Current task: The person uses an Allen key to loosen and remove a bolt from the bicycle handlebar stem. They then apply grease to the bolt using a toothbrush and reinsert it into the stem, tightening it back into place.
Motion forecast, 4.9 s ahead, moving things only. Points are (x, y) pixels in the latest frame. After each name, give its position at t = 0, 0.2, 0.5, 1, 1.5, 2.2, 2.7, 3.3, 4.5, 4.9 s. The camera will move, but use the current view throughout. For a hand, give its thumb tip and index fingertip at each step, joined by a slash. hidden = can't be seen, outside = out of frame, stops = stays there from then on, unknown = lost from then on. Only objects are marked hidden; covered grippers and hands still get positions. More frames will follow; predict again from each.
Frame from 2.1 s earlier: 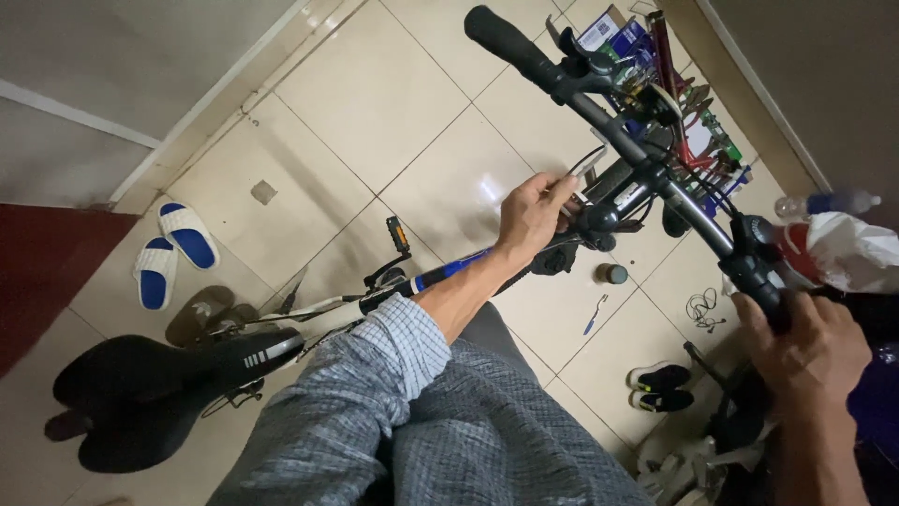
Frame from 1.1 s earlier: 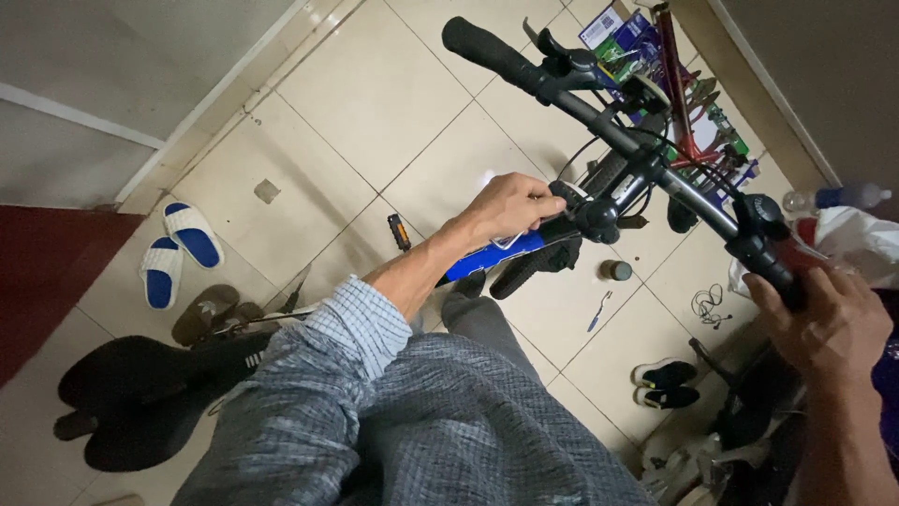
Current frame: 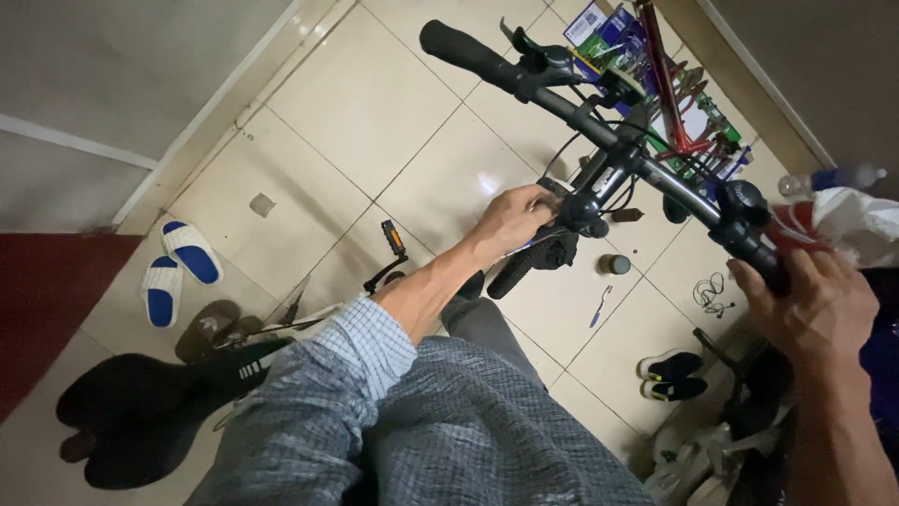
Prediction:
blue and white bicycle: (527, 247) (524, 247) (518, 245) (496, 251) (484, 272) (474, 271) (469, 275) (461, 280) (471, 259) (530, 239)
silver Allen key: (539, 212) (533, 206) (538, 205) hidden hidden hidden hidden hidden (601, 204) (699, 240)
threaded steel bolt: hidden hidden hidden hidden hidden hidden hidden hidden (665, 203) (773, 234)
left hand: (547, 212)/(558, 209) (549, 213)/(555, 215) (556, 201)/(545, 221) (552, 205)/(557, 206) (549, 232)/(555, 223) (532, 237)/(542, 237) (529, 234)/(535, 247) (517, 233)/(518, 248) (642, 219)/(654, 189) (737, 249)/(764, 223)
right hand: (744, 267)/(780, 238) (739, 266)/(783, 248) (733, 265)/(784, 267) (733, 257)/(780, 260) (727, 250)/(773, 252) (719, 253)/(762, 252) (711, 257)/(757, 255) (708, 256)/(738, 249) (734, 274)/(785, 270) (790, 277)/(858, 241)

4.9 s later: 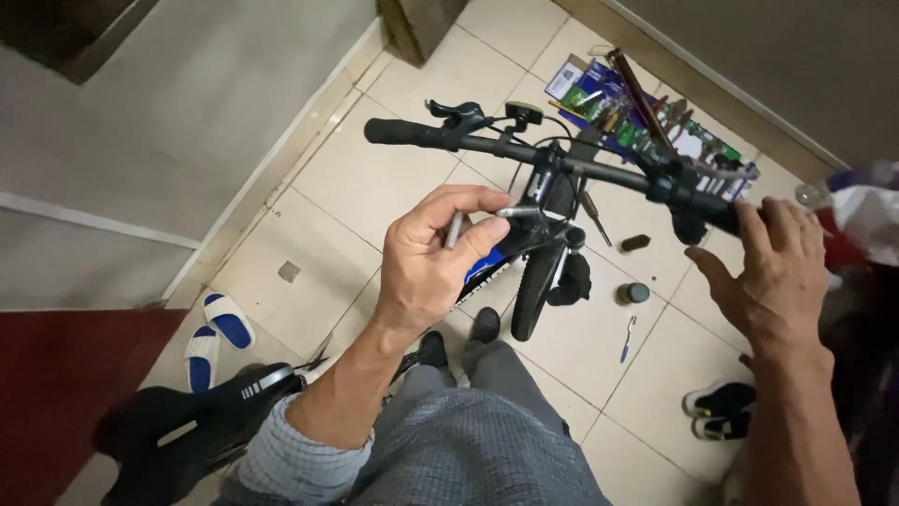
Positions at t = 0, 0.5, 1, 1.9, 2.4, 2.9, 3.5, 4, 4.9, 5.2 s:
blue and white bicycle: (485, 267) (447, 278) stops
silver Allen key: (455, 229) (546, 269) (622, 272) (585, 293) (605, 282) (594, 285) (589, 295) (589, 298) (587, 287) (583, 285)
threaded steel bolt: (518, 212) (613, 256) (687, 279) (614, 284) (627, 272) (600, 265) (597, 268) (608, 280) stops
round teal jar lid: (638, 292) (638, 292) (638, 292) (638, 292) (638, 292) (638, 292) (594, 298) (605, 310) (612, 320) (612, 320)
blue and white toothbrush: (628, 340) (628, 340) (628, 340) (628, 340) (628, 340) (628, 340) (628, 340) (628, 340) (582, 350) (606, 337)
left hand: (497, 231)/(503, 204) (589, 272)/(600, 252) (683, 282)/(678, 268) (603, 282)/(606, 283) (621, 269)/(616, 273) (594, 262)/(598, 269) (591, 266)/(592, 274) (600, 283)/(601, 281) stops
right hand: (694, 255)/(740, 206) (667, 303)/(678, 259) (702, 289)/(706, 274) (679, 380)/(675, 372) (659, 320)/(659, 321) (627, 311)/(631, 309) (583, 323)/(578, 296) (590, 319)/(600, 299) (572, 361)/(577, 361) (600, 347)/(602, 342)

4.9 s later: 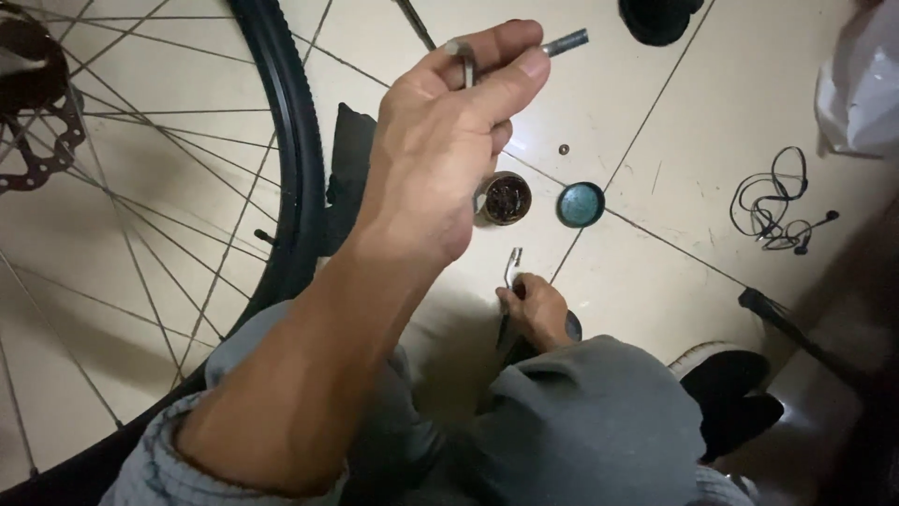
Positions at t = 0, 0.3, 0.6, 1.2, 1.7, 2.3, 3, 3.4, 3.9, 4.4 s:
silver Allen key: (468, 82) (448, 71) (441, 65) (452, 67) (457, 79) (473, 93) (503, 99) (507, 100) (514, 81) (514, 85)
threaded steel bolt: (562, 45) (540, 30) (538, 27) (551, 33) (557, 51) (573, 77) (583, 90) (577, 92) (562, 86) (560, 93)
blue and white toothbrush: (510, 285) (566, 256) (549, 223) (542, 211) (561, 236) (659, 196) (691, 181) (683, 178) (547, 206) (536, 211)
left hand: (530, 70)/(536, 39) (507, 56)/(515, 32) (503, 62)/(513, 34) (516, 61)/(524, 34) (525, 75)/(529, 40) (547, 103)/(551, 77) (568, 121)/(559, 87) (556, 123)/(558, 90) (541, 114)/(546, 78) (539, 118)/(547, 86)
right hand: (503, 293)/(517, 291) (560, 265)/(563, 253) (554, 236)/(557, 224) (545, 221)/(547, 219) (571, 238)/(563, 247) (653, 211)/(650, 192) (668, 186)/(673, 173) (664, 189)/(665, 181) (554, 213)/(560, 215) (540, 213)/(543, 219)

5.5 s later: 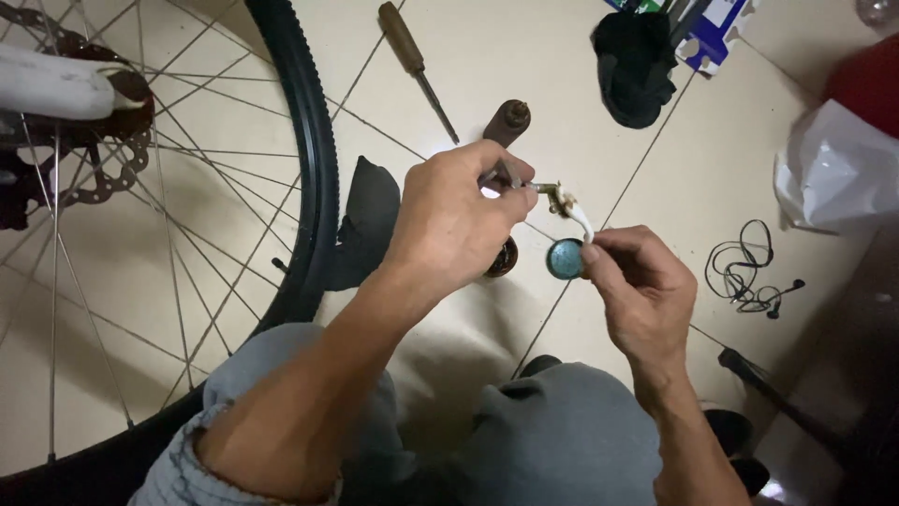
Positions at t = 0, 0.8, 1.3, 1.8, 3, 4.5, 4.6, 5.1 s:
silver Allen key: (506, 171) (507, 172) (518, 182) (493, 181) (486, 152) (481, 171) (482, 178) (494, 186)
threaded steel bolt: (542, 187) (546, 183) (548, 185) (545, 185) (545, 162) (537, 182) (537, 190) (550, 199)
blue and white toothbrush: (590, 240) (589, 238) (596, 235) (587, 234) (565, 256) (580, 284) (590, 272) (610, 241)
left hand: (523, 198)/(526, 183) (519, 192)/(524, 177) (528, 199)/(539, 184) (527, 190)/(527, 189) (529, 172)/(522, 178) (516, 190)/(515, 192) (517, 193)/(514, 193) (531, 202)/(527, 201)
right hand: (588, 254)/(588, 244) (590, 248)/(591, 240) (594, 245)/(595, 239) (588, 238)/(588, 233) (576, 272)/(574, 260) (589, 284)/(580, 279) (596, 281)/(591, 272) (609, 250)/(612, 244)

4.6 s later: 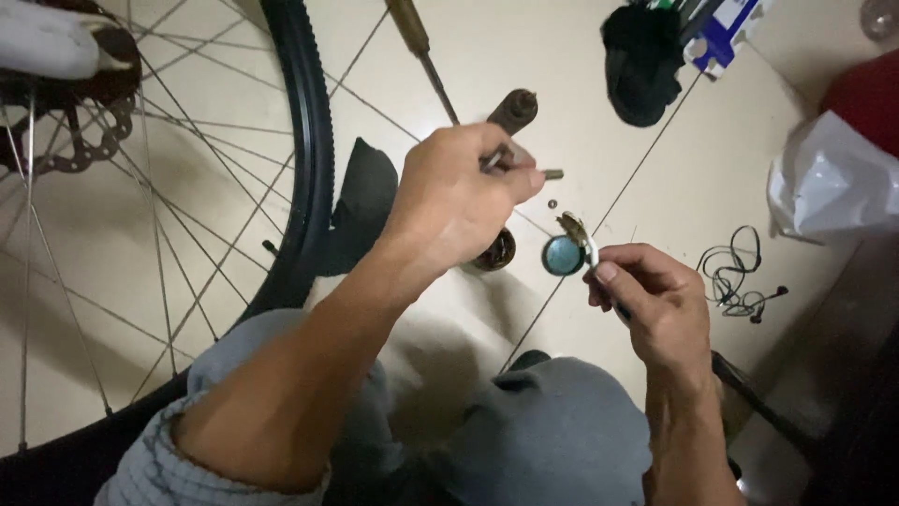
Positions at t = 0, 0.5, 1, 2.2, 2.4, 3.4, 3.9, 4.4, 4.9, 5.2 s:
silver Allen key: (493, 159) (506, 167) (497, 159) (508, 169) (503, 159) (499, 147) (508, 148) stops
threaded steel bolt: (549, 174) (563, 184) (562, 171) (558, 174) (560, 165) (567, 150) (569, 152) (578, 158) stops
blue and white toothbrush: (594, 261) (619, 230) (618, 228) (607, 211) (619, 211) (605, 212) (611, 194) (631, 196) (627, 211) (638, 208)
left hand: (529, 176)/(525, 176) (544, 186)/(538, 185) (537, 175)/(531, 177) (535, 177)/(534, 184) (541, 177)/(541, 185) (546, 171)/(552, 169) (552, 159)/(552, 177) (553, 165)/(550, 188) (553, 174)/(553, 173) (555, 176)/(555, 170)
right hand: (599, 271)/(595, 261) (618, 240)/(621, 233) (624, 233)/(623, 228) (612, 208)/(612, 206) (623, 209)/(624, 206) (605, 217)/(608, 212) (611, 203)/(613, 197) (623, 205)/(623, 201) (621, 221)/(620, 217) (629, 216)/(626, 215)

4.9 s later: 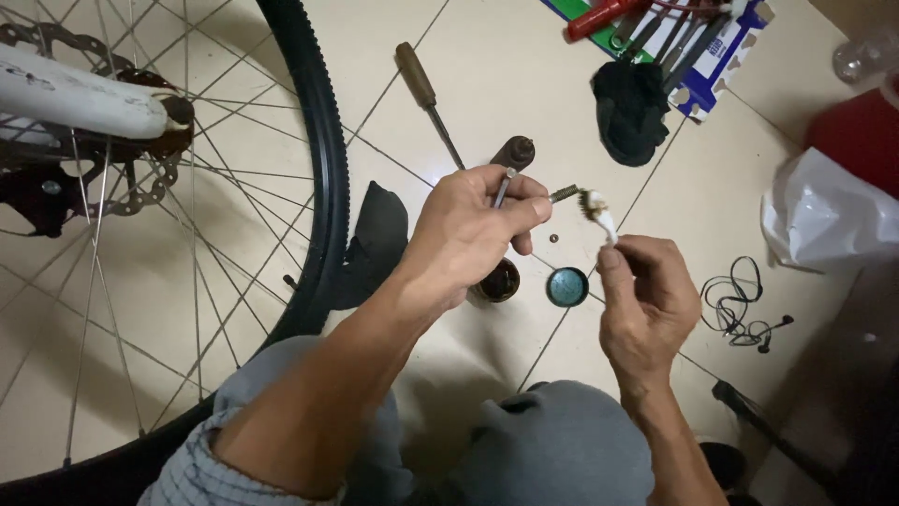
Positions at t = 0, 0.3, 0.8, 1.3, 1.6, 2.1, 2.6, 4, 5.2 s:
silver Allen key: (501, 190) (501, 191) (500, 172) (504, 174) (503, 176) (499, 203) (491, 253) (504, 251) (486, 236)
threaded steel bolt: (562, 194) (559, 197) (557, 182) (561, 185) (561, 185) (533, 230) (509, 278) (516, 266) (521, 257)
blue and white toothbrush: (612, 240) (622, 237) (542, 278) (522, 279) (522, 280) (550, 296) (564, 318) (546, 299) (558, 287)
left hand: (542, 208)/(543, 207) (544, 209)/(545, 205) (537, 196)/(539, 179) (540, 197)/(544, 185) (541, 198)/(544, 183) (517, 230)/(514, 226) (502, 280)/(491, 259) (505, 262)/(508, 255) (511, 244)/(501, 259)
right hand: (608, 249)/(606, 246) (615, 245)/(612, 244) (546, 285)/(546, 282) (525, 285)/(525, 284) (525, 290)/(522, 286) (554, 302)/(551, 299) (568, 321)/(566, 316) (543, 307)/(549, 301) (556, 295)/(560, 289)

